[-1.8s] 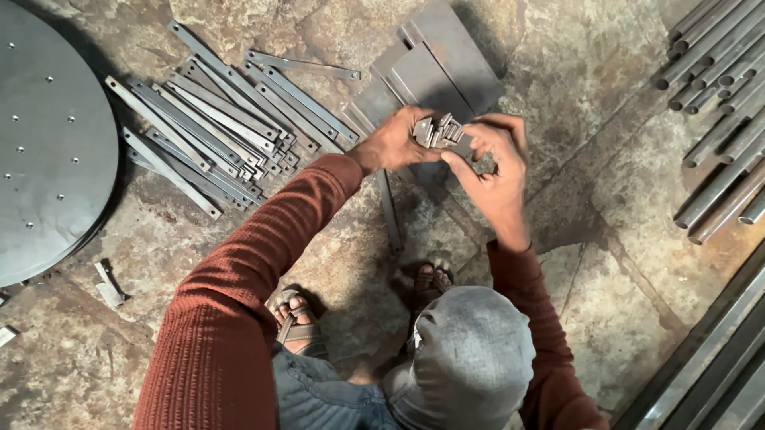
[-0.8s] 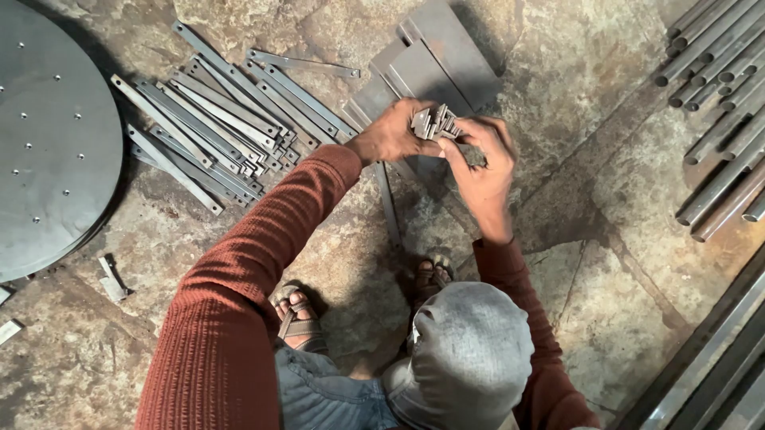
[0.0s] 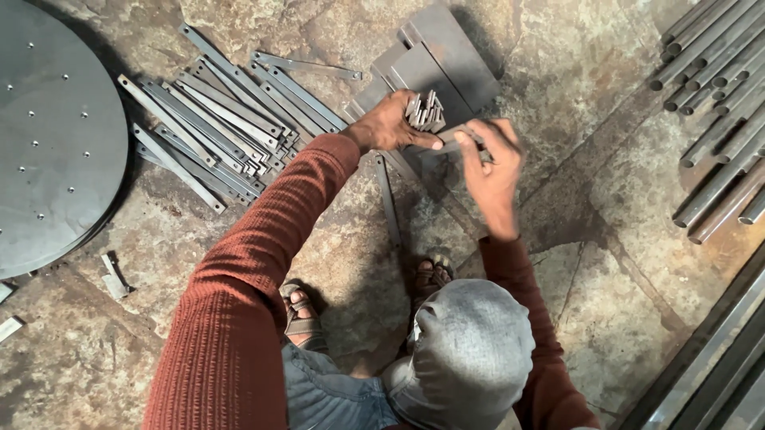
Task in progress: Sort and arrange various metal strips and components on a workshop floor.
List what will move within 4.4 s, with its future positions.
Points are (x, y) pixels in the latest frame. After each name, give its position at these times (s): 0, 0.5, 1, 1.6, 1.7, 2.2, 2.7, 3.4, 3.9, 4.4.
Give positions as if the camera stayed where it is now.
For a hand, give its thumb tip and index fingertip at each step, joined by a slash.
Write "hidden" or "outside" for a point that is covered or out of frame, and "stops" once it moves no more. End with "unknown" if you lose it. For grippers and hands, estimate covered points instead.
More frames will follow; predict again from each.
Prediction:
thick bundle of flat metal strips: (423, 112) (421, 112) (421, 111) (418, 117) (418, 112) (427, 115) (425, 106) (458, 120) (459, 109) (451, 112)
small bunch of long metal strips: (458, 137) (464, 141) (469, 141) (489, 107) (483, 96) (451, 55) (448, 70) stops
handful of short metal strips: hidden hidden hidden hidden hidden hidden hidden (415, 118) (333, 132) (278, 193)
left hand: (427, 104)/(432, 105) (424, 104)/(427, 104) (424, 107)/(425, 102) (427, 115)/(424, 107) (428, 129)/(426, 111) (433, 149)/(422, 106) (437, 144)/(428, 109) (431, 142)/(432, 100) (347, 128)/(339, 130) (296, 155)/(283, 142)
right hand: (462, 134)/(471, 123) (465, 134)/(480, 115) (463, 133)/(465, 125) (480, 60)/(506, 50) (477, 39)/(502, 26) (438, 43)/(456, 29) (430, 119)/(433, 82) (426, 118)/(433, 110) (431, 93)/(446, 105) (416, 101)/(437, 108)

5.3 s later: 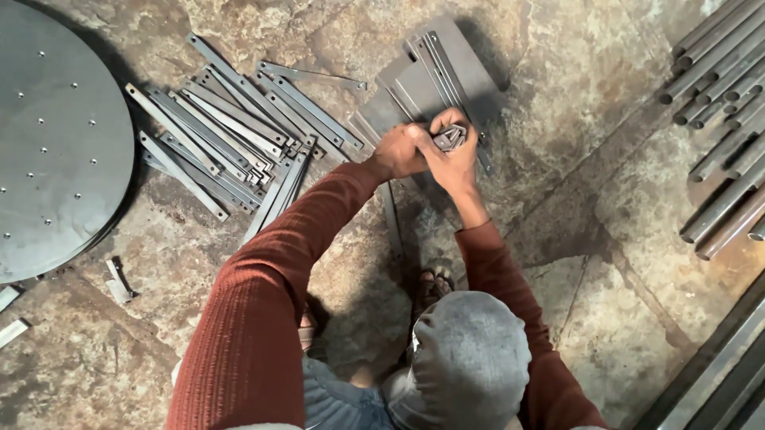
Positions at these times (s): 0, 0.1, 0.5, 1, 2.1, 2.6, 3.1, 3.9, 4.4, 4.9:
thick bundle of flat metal strips: (449, 137) (447, 138) (419, 119) (412, 115) (430, 126) (435, 133) (432, 132) (435, 135) (441, 137) (434, 137)
small bunch of long metal strips: (449, 90) (449, 90) (449, 90) (465, 101) hidden hidden hidden hidden hidden hidden
left hand: (434, 162)/(430, 137) (438, 159)/(434, 133) (442, 135)/(430, 127) (441, 129)/(432, 122) (455, 145)/(450, 119) (462, 146)/(443, 139) (459, 139)/(448, 128) (458, 146)/(454, 136) (451, 164)/(453, 151) (441, 164)/(444, 141)
right hand: (412, 130)/(435, 135) (408, 135)/(434, 130) (462, 131)/(488, 106) (477, 145)/(490, 140) (393, 156)/(404, 128) (427, 136)/(414, 120) (409, 140)/(414, 125) (431, 134)/(423, 122) (399, 159)/(401, 148) (402, 155)/(406, 149)

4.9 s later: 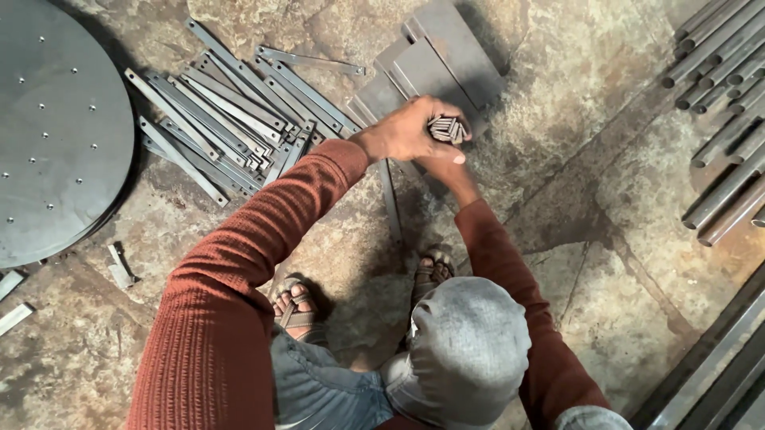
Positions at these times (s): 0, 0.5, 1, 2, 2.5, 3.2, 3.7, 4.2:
thick bundle of flat metal strips: (447, 129) (447, 121) (456, 121) (444, 92) (443, 89) (440, 93) (435, 95) (449, 102)
left hand: (457, 161)/(460, 135) (460, 154)/(461, 123) (459, 148)/(467, 120) (455, 134)/(433, 83) (451, 132)/(438, 74) (435, 128)/(456, 79) (446, 126)/(440, 95) (459, 131)/(451, 90)
right hand: (412, 145)/(416, 138) (419, 147)/(425, 134) (446, 138)/(444, 130) (414, 123)/(423, 110) (416, 117)/(431, 99) (410, 117)/(422, 95) (404, 133)/(409, 112) (410, 131)/(416, 120)

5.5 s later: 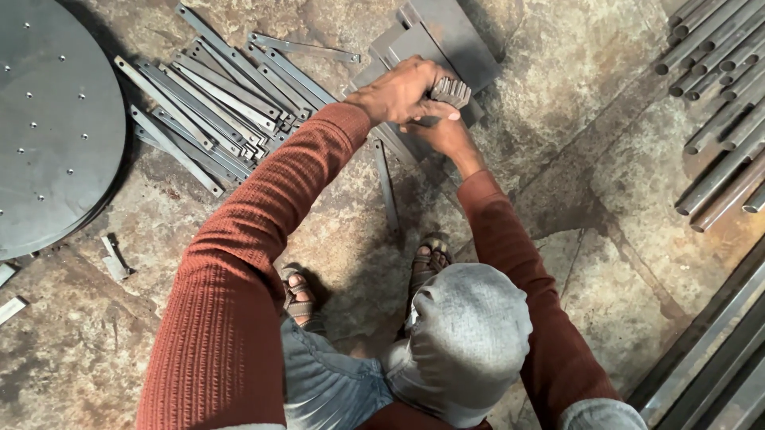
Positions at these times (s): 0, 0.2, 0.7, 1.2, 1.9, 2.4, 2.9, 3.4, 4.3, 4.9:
left hand: (459, 120)/(457, 93) (455, 118)/(450, 86) (444, 113)/(446, 81) (451, 109)/(444, 85) (452, 107)/(449, 88) (455, 108)/(453, 85) (452, 107)/(452, 84) (457, 107)/(444, 92) stops
right hand: (404, 132)/(411, 118) (414, 136)/(416, 110) (418, 129)/(419, 101) (470, 91)/(473, 65) (457, 96)/(456, 67) (460, 95)/(460, 68) (459, 106)/(461, 62) (458, 96)/(458, 69) stops

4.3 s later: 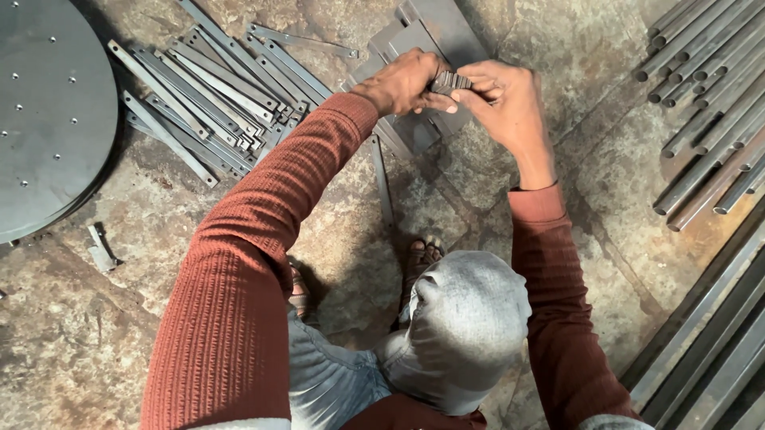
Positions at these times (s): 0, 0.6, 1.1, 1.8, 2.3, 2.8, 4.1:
thick bundle of flat metal strips: (449, 82) (448, 82) (436, 81) (434, 88) stops
thin stack of dark metal strips: hidden hidden (454, 123) (435, 153) (422, 145) stops
left hand: (457, 111)/(437, 95) (455, 112)/(438, 92) (449, 112)/(440, 90) (450, 118)/(441, 92) (446, 114)/(434, 88) (449, 117)/(429, 97) (443, 101)/(430, 95)
right hand: (459, 93)/(462, 73) (459, 93)/(463, 73) (492, 135)/(498, 120) (457, 202)/(460, 203) (445, 175)/(450, 170) (446, 102)/(447, 77) (438, 98)/(442, 77)

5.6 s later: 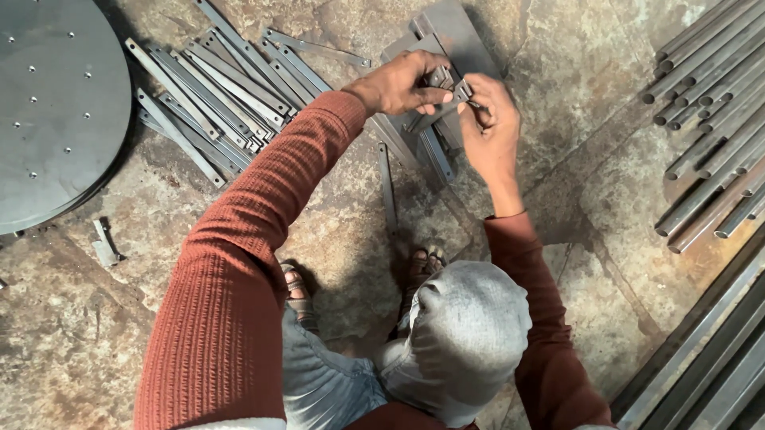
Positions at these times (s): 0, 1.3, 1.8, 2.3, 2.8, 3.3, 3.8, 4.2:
thick bundle of flat metal strips: (438, 80) (443, 83) (441, 80) (445, 81) (440, 76) (431, 67) (430, 55) (415, 58)
thin stack of gray metal strips: (461, 96) (468, 113) (457, 130) (471, 181) (469, 165) (458, 146) (476, 137) (443, 142)
left hand: (451, 100)/(452, 82) (454, 102)/(461, 90) (448, 112)/(454, 72) (459, 99)/(457, 64) (450, 96)/(437, 68) (429, 85)/(441, 63) (430, 65)/(435, 65) (423, 77)/(418, 60)
right hand: (463, 107)/(469, 74) (458, 110)/(463, 92) (463, 134)/(470, 126) (491, 179)/(500, 174) (485, 166)/(498, 160) (467, 143)/(481, 132) (514, 158)/(527, 156) (466, 181)/(473, 180)

